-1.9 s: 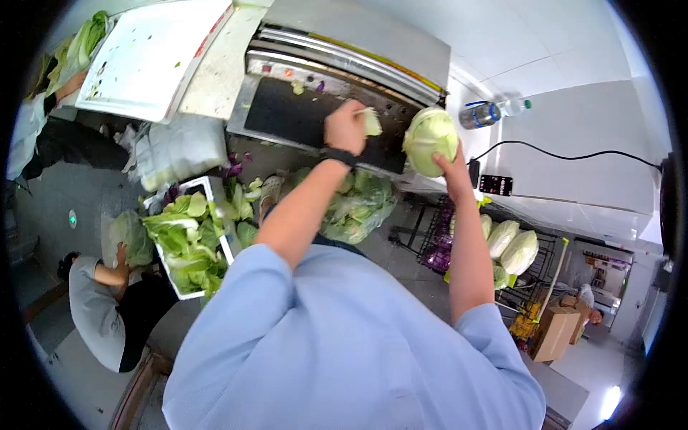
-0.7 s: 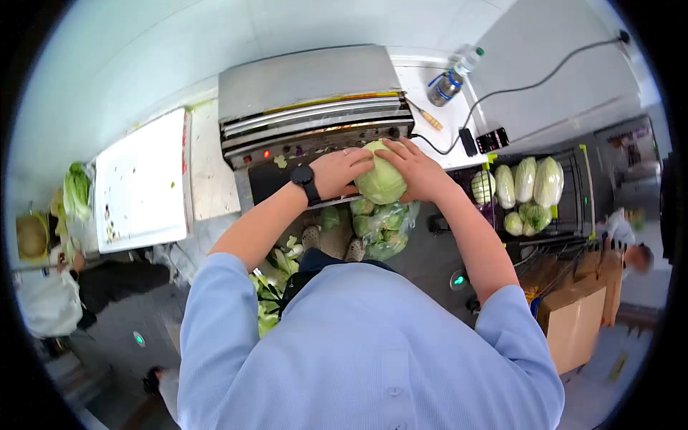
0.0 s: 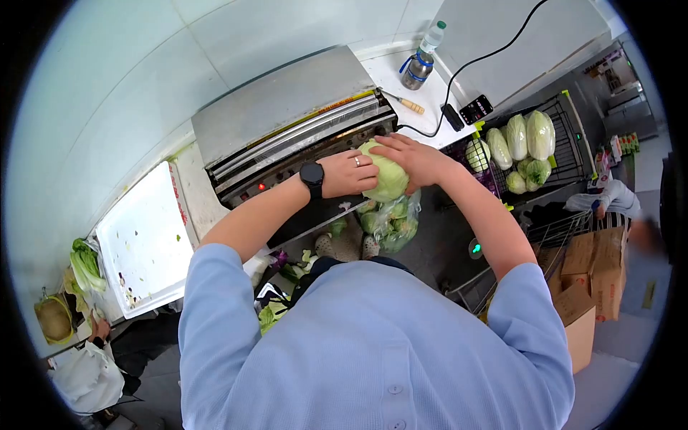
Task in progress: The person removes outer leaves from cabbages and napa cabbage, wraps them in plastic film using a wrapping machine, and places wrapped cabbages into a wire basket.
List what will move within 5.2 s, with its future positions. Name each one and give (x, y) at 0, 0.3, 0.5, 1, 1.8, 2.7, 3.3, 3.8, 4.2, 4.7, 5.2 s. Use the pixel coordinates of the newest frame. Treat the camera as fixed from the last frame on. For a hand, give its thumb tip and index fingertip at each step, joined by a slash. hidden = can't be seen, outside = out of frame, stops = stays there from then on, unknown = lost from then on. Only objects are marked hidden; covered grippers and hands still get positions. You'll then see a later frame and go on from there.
pale green round cabbage: (383, 172) (381, 171) (381, 171) (381, 164) (390, 151) (395, 155) (378, 165) (357, 168) (356, 171) (348, 172) (345, 175)
torn cabbage leaf: hidden hidden hidden (342, 152) (346, 157) (284, 333) hidden hidden hidden hidden hidden
left hand: (359, 187)/(369, 180) (356, 188)/(362, 181) (352, 187)/(356, 182) (349, 182)/(350, 178) (364, 180)/(362, 182) (302, 336)/(284, 333) (371, 171)/(347, 154) (350, 194)/(326, 150) (349, 188)/(350, 158) (337, 176)/(336, 163) (345, 184)/(343, 177)
right hand: (414, 191)/(375, 149) (413, 190)/(372, 148) (413, 189)/(373, 148) (401, 190)/(384, 147) (401, 178)/(401, 129) (400, 184)/(409, 136) (404, 171)/(423, 152) (366, 200)/(395, 158) (361, 200)/(384, 170) (364, 206)/(372, 177) (360, 166)/(362, 145)

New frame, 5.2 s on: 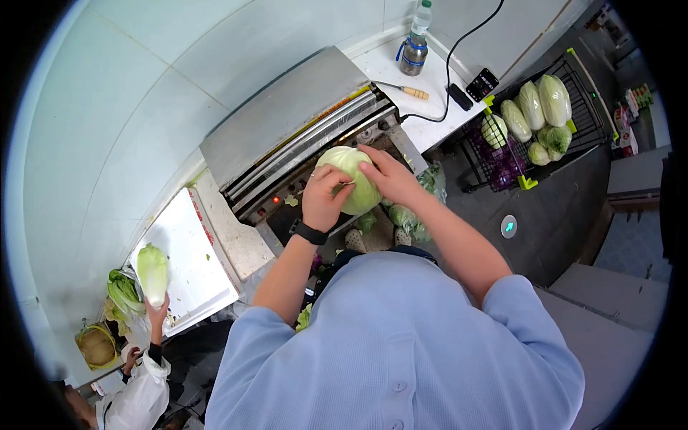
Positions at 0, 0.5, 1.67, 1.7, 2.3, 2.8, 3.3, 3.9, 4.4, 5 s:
pale green round cabbage: (348, 178) (349, 175) (339, 184) (339, 184) (345, 181) (348, 178) (350, 178) (357, 179) (367, 171) (369, 167)
torn cabbage leaf: hidden hidden hidden hidden hidden (356, 212) (323, 286) hidden hidden hidden
left hand: (350, 187)/(346, 181) (353, 199)/(353, 186) (294, 246)/(287, 236) (302, 229)/(295, 213) (341, 209)/(345, 197) (340, 215)/(348, 207) (321, 296)/(317, 289) (341, 246)/(327, 227) (351, 207)/(350, 183) (341, 199)/(341, 194)
right hand: (361, 167)/(363, 145) (352, 160)/(364, 143) (335, 169)/(344, 147) (334, 169)/(344, 148) (346, 178)/(351, 146) (347, 176)/(360, 141) (347, 165)/(359, 140) (359, 178)/(361, 141) (377, 163)/(383, 137) (382, 156)/(392, 139)

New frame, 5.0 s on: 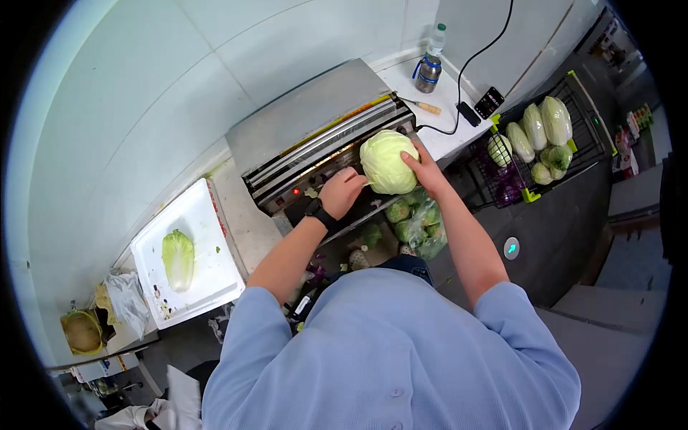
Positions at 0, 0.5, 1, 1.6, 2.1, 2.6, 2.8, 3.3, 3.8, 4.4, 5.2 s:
pale green round cabbage: (389, 162) (393, 160) (384, 165) (382, 162) (377, 161) (376, 161) (375, 164) (375, 167) (378, 164) stops
left hand: (362, 189)/(363, 184) (298, 272)/(296, 265) (320, 281)/(315, 268) (375, 194)/(381, 183) (379, 201)/(379, 187) (390, 195)/(391, 181) (386, 197)/(387, 189) (383, 206)/(385, 200) (382, 223)/(385, 218) (330, 305)/(324, 298) (378, 205)/(379, 192)
right hand: (401, 152)/(410, 141) (405, 152)/(417, 147) (391, 165)/(399, 129) (378, 161)/(391, 129) (374, 163)/(387, 130) (372, 158)/(389, 133) (370, 160)/(389, 134) (374, 161)/(390, 134) (381, 148)/(392, 133) (388, 151)/(391, 134) (378, 155)/(384, 132)

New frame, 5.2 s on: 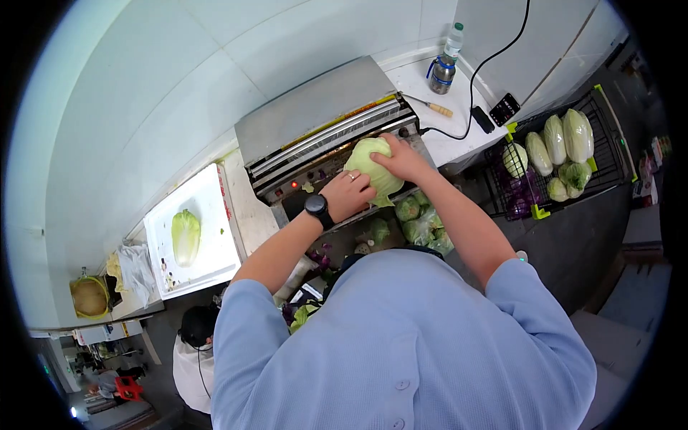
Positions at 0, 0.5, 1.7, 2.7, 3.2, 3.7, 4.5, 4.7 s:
pale green round cabbage: (374, 168) (370, 172) (404, 150) (396, 162) (393, 164) (378, 186) (369, 192) (372, 185)
torn cabbage leaf: hidden (343, 192) (383, 187) hidden hidden hidden hidden hidden
left hand: (365, 207)/(367, 194) (361, 212)/(363, 206) (381, 201)/(377, 196) (373, 188)/(356, 170) (379, 172)/(369, 152) (378, 172)/(373, 154) (342, 172)/(345, 164) (348, 186)/(333, 170)
right hand: (372, 157)/(383, 134) (372, 174)/(373, 145) (412, 154)/(401, 121) (393, 192)/(407, 147) (418, 185)/(421, 171) (380, 205)/(394, 166) (373, 206)/(385, 167) (374, 194)/(399, 169)

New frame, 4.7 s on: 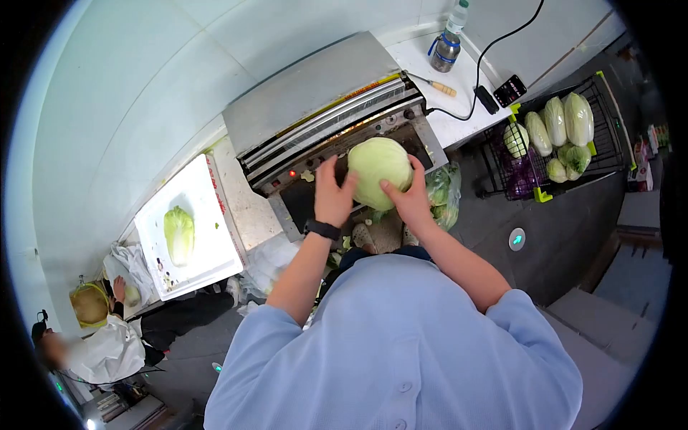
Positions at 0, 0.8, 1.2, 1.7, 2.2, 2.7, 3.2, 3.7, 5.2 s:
pale green round cabbage: (380, 173) (369, 165) (332, 178) (344, 171) (345, 170) (378, 170) (387, 172) (380, 177) (368, 180)
left hand: (354, 175)/(336, 158) (369, 196)/(341, 153) (323, 184)/(310, 166) (338, 176)/(319, 155) (340, 174)/(320, 155) (379, 187)/(353, 156) (377, 158)/(392, 143) (371, 165)/(375, 154) (364, 171)/(361, 158)
right hand: (382, 183)/(407, 155) (380, 200)/(389, 158) (380, 199)/(375, 190) (381, 195)/(374, 175) (377, 222)/(366, 198) (404, 151)/(397, 144) (409, 158)/(404, 150) (403, 164)/(395, 151) (376, 155)/(375, 153)

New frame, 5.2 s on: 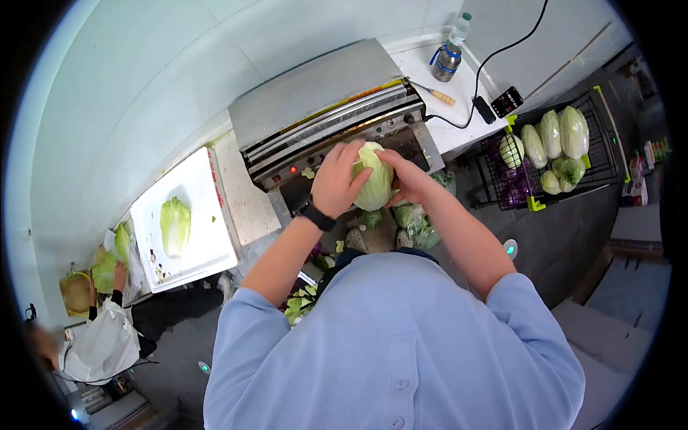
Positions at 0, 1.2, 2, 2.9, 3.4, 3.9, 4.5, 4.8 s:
pale green round cabbage: (369, 176) (373, 174) (380, 176) (379, 175) (380, 175) (381, 176) (384, 171) (384, 171)
left hand: (365, 167)/(363, 154) (299, 314)/(291, 303) (359, 177)/(361, 165) (359, 198)/(363, 193) (318, 299)/(313, 295) (357, 206)/(352, 179) (356, 214)/(355, 213) (307, 285)/(301, 282)
right hand: (378, 153)/(376, 153) (382, 149)/(390, 147) (385, 164)/(391, 149) (386, 151)/(395, 152) (394, 148)/(390, 156) (390, 157)/(395, 155) (403, 150)/(393, 160) (405, 150)/(392, 161)

